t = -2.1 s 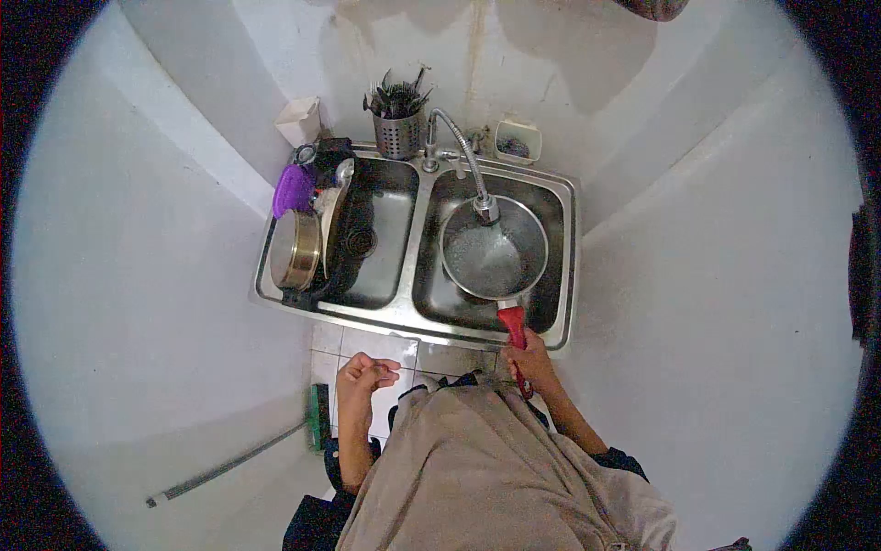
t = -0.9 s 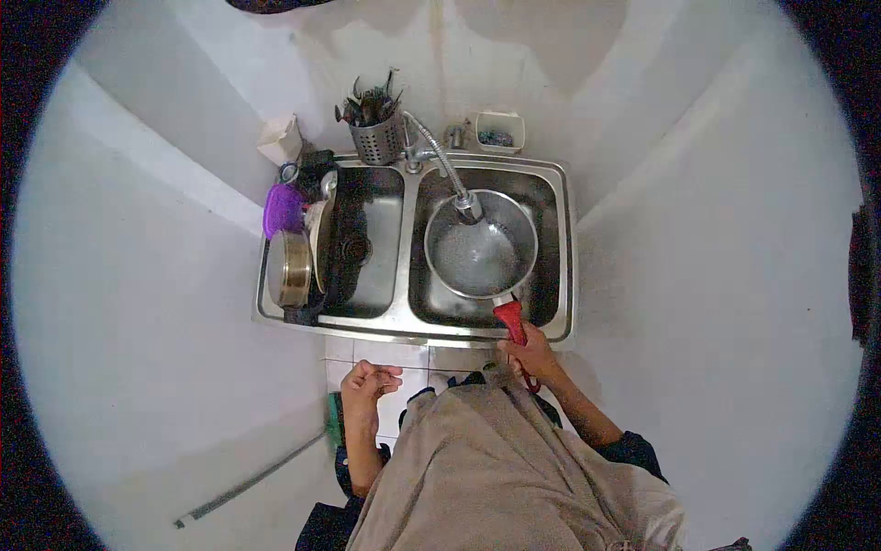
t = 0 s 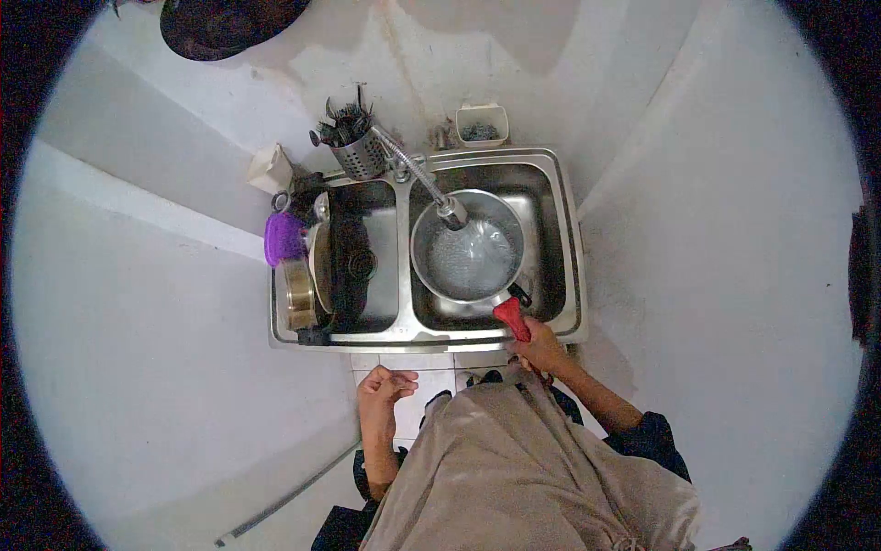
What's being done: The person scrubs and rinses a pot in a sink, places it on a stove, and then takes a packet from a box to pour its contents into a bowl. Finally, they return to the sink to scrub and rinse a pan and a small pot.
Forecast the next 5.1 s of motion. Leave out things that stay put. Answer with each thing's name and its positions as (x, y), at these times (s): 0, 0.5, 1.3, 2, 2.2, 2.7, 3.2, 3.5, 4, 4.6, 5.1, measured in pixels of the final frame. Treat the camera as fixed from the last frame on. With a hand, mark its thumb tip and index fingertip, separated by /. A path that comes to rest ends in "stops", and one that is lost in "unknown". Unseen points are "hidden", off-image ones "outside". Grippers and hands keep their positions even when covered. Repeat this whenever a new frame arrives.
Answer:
steel saucepan with red handle: (468, 248) (467, 246) (468, 245) (465, 242) (466, 242) (468, 241) (471, 238) (471, 236) (474, 235) (511, 259) (583, 404)
left hand: (393, 373)/(395, 382) (398, 369)/(398, 380) (400, 370)/(398, 377) (408, 340)/(408, 338) (401, 310)/(401, 307) (393, 226)/(400, 222) (425, 192)/(426, 198) (432, 188)/(431, 195) (423, 155)/(431, 149) (400, 283)/(404, 277) (455, 383)/(463, 366)
right hand: (509, 345)/(517, 331) (510, 343)/(516, 330) (510, 344)/(517, 326) (509, 343)/(517, 331) (510, 341)/(520, 328) (513, 337)/(521, 323) (511, 339)/(522, 324) (513, 335)/(522, 321) (514, 333)/(524, 315) (526, 363)/(536, 344) (513, 507)/(529, 493)

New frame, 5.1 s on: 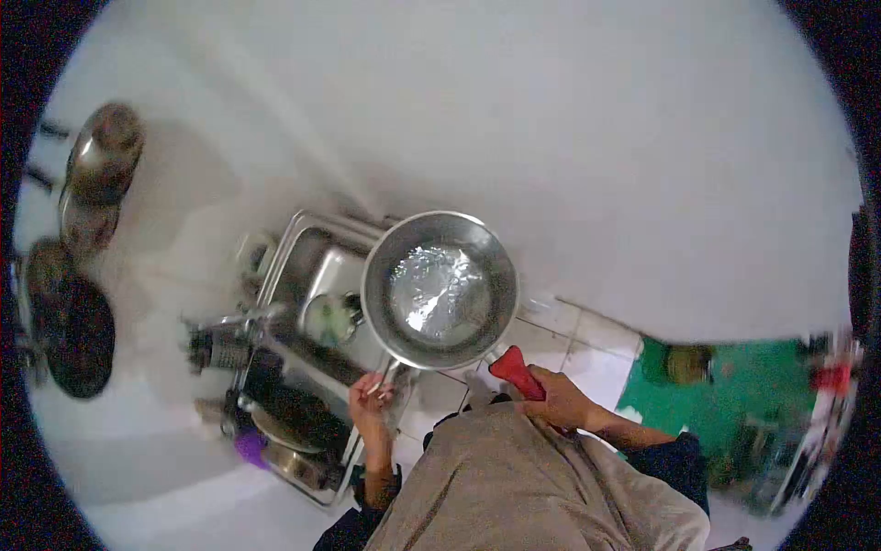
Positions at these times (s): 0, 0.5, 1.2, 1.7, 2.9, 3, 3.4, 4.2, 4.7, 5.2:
steel saucepan with red handle: (440, 292) (675, 383) (770, 450) (808, 432) hidden hidden hidden hidden hidden hidden
left hand: (377, 392)/(370, 377) (628, 378)/(628, 367) (799, 399)/(801, 398) (818, 395)/(819, 393) unknown
right hand: (516, 408)/(524, 384) (695, 506)/(695, 489) (773, 477)/(770, 479) (811, 457)/(809, 458) unknown

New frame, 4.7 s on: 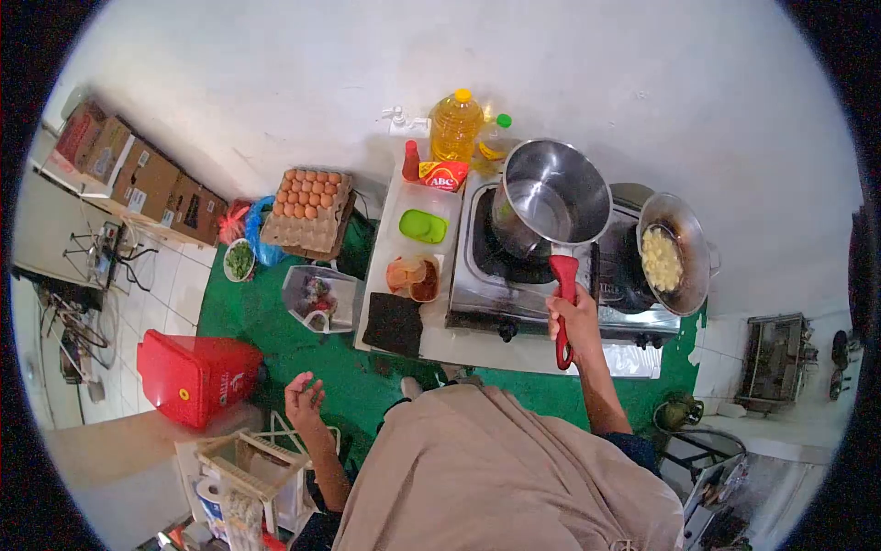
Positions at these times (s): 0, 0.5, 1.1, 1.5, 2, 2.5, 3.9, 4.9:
left hand: (310, 389)/(303, 376) (315, 383)/(311, 371) (322, 391)/(318, 377) (320, 402)/(316, 389) (311, 423)/(308, 410) (303, 438)/(299, 425) (307, 438)/(304, 426) (292, 428)/(290, 419)
right hand: (551, 300)/(557, 294) (549, 301)/(552, 298) (583, 290)/(548, 295) (503, 336)/(514, 342) (505, 338)/(508, 336) (504, 337)/(512, 336) (507, 339)/(518, 337) (406, 383)/(410, 378)

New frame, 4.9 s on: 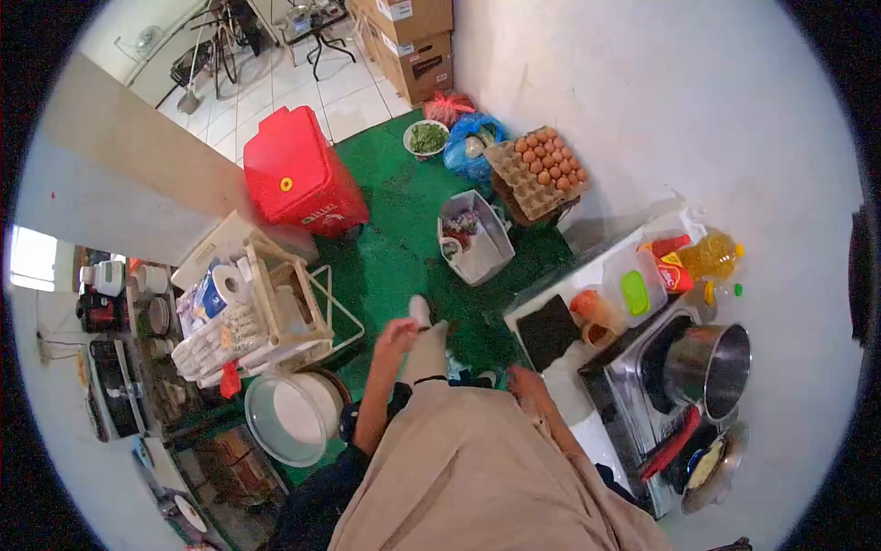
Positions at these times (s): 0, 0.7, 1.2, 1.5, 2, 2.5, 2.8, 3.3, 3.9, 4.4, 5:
instant noodle packet: hidden hidden hidden hidden outside outside hidden outside (330, 45) (322, 93) (314, 458)
left hand: (411, 335)/(414, 324) (308, 125)/(313, 124) (297, 20)/(299, 19) outside outside outside outside outside (339, 47)/(341, 51) (321, 107)/(323, 110) (326, 492)/(332, 493)
right hand: (508, 379)/(511, 377) (436, 166)/(439, 167) outside outside outside outside unknown

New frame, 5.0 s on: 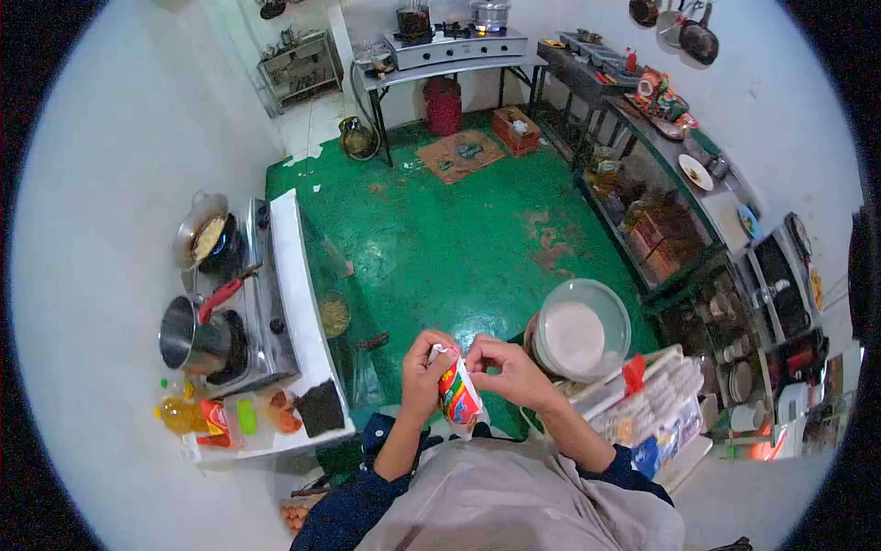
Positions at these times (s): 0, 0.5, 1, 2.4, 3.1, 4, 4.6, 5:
instant noodle packet: (458, 391) (430, 140) (404, 66) (431, 40) (544, 56) (621, 101) (600, 89) (572, 68)
brown cleaning cloth: hidden (625, 106) (625, 106) (625, 106) (625, 106) (625, 107) (620, 92) (595, 64)
left hand: (454, 353)/(449, 351) (429, 124)/(428, 125) (396, 56)/(396, 59) (433, 34)/(432, 37) (552, 53)/(552, 56) (626, 99)/(626, 102) (595, 83)/(595, 86) (568, 62)/(568, 65)
right hand: (468, 378)/(470, 370) (438, 131)/(436, 129) (484, 69)/(484, 70) (488, 119)/(490, 122) (548, 55)/(552, 55) (624, 113)/(625, 108) (619, 96)/(620, 97) (599, 68)/(598, 67)

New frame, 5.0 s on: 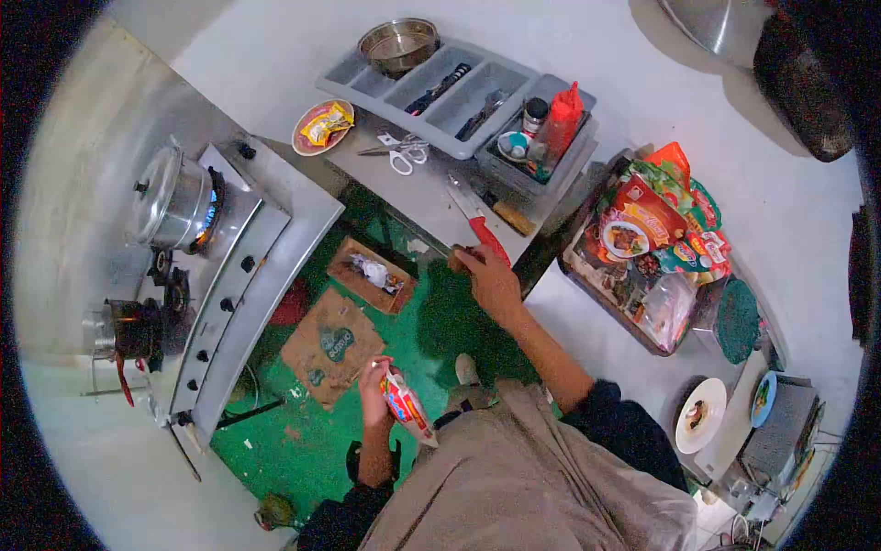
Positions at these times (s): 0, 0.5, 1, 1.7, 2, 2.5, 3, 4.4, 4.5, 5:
instant noodle packet: (406, 406) (385, 390) (372, 399) (351, 395) (351, 394) (352, 402) (380, 385) (542, 396) (521, 398) (505, 407)
brown cleaning cloth: (461, 258) (467, 234) (436, 209) (397, 179) (396, 189) (394, 173) (628, 368) (643, 362) (613, 359) (581, 330)
red-handled knife: (479, 226) (475, 206) hidden hidden hidden hidden (488, 215) stops
left hand: (383, 364)/(389, 362) (367, 347)/(373, 345) (349, 362)/(356, 361) (325, 363)/(333, 363) (326, 363)/(333, 362) (324, 371)/(331, 369) (364, 341)/(368, 340) (567, 354)/(566, 338) (542, 352)/(541, 338) (525, 356)/(525, 349)
right hand: (476, 271)/(472, 255) (482, 234)/(474, 223) (405, 159)/(410, 154) (395, 153)/(402, 151) (393, 160)/(401, 159) (393, 157)/(404, 153) (621, 374)/(629, 368) (613, 382)/(624, 354) (579, 391)/(585, 370) (554, 345)/(572, 316)

